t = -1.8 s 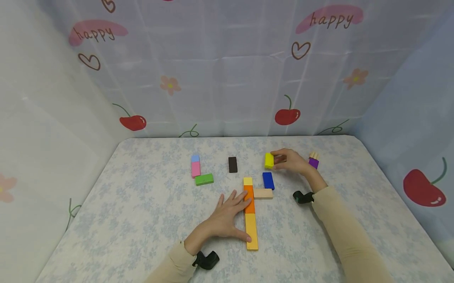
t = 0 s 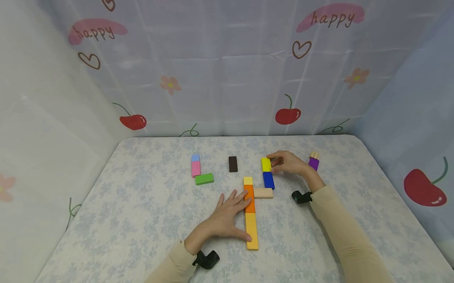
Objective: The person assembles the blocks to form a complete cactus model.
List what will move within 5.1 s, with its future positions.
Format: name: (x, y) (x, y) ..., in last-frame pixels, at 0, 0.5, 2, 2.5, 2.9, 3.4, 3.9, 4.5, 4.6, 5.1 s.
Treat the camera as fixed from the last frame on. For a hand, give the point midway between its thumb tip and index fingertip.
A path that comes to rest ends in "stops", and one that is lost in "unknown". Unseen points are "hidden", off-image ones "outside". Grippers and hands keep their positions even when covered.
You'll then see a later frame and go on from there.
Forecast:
right hand: (271, 164) (270, 163) (267, 182) (268, 183) unknown

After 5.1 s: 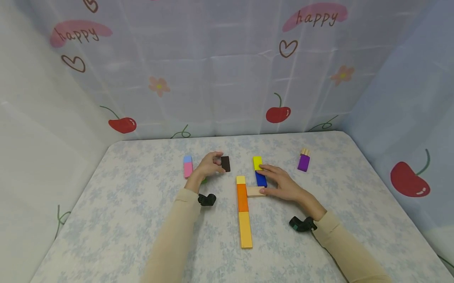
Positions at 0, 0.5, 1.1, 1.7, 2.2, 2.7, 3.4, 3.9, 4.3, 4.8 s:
dark brown block: (226, 164) (225, 163) (226, 164) (236, 164) (239, 167) stops
left hand: (227, 162) (226, 163) (227, 162) (237, 164) (240, 168) stops

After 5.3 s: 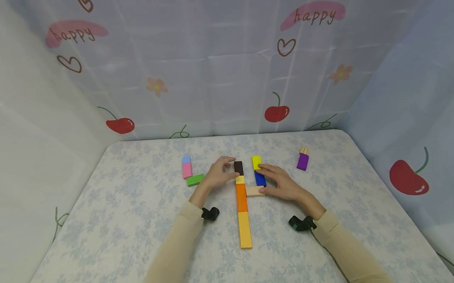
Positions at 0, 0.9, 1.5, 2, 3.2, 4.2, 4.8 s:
left hand: (240, 167) (246, 192) (245, 193) unknown
right hand: (259, 181) (259, 181) (259, 181) (259, 180) (307, 156) (307, 161) (306, 162)

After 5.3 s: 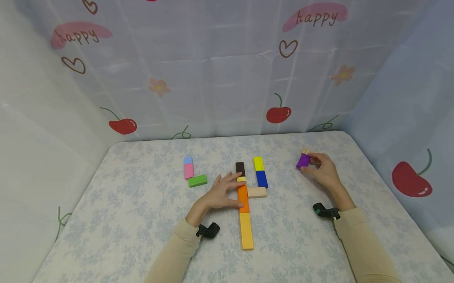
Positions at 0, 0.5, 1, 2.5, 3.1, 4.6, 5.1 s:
purple block: (303, 162) (288, 154) (257, 143) (239, 156) stops
right hand: (308, 161) (292, 153) (260, 142) (241, 155) (241, 155) (293, 143) (314, 143)

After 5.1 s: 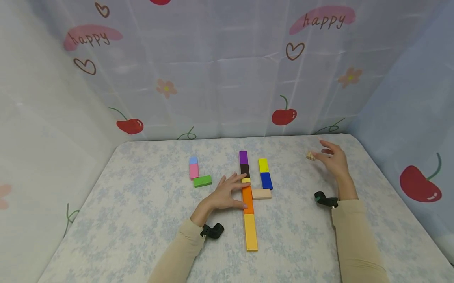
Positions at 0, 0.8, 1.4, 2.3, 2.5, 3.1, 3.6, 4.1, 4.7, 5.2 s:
small ridged wooden piece: (311, 156) (311, 156) (311, 155) (311, 155) (311, 155) (312, 154) (308, 149) (284, 134) (254, 129) (243, 141)
right hand: (319, 146) (318, 152) (318, 153) (317, 155) (317, 155) (319, 154) (313, 149) (290, 134) (259, 130) (247, 140)

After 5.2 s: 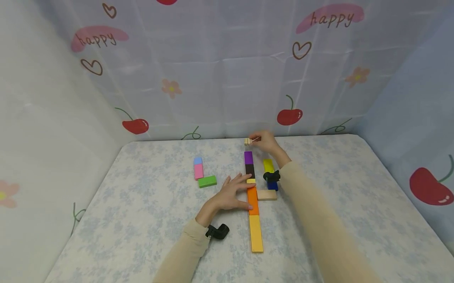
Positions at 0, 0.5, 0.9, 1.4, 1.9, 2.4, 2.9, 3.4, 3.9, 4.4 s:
right hand: (252, 140) (252, 145) (251, 146) (251, 147) (251, 147) (255, 144) (265, 150) (275, 162) (275, 171) (272, 180)

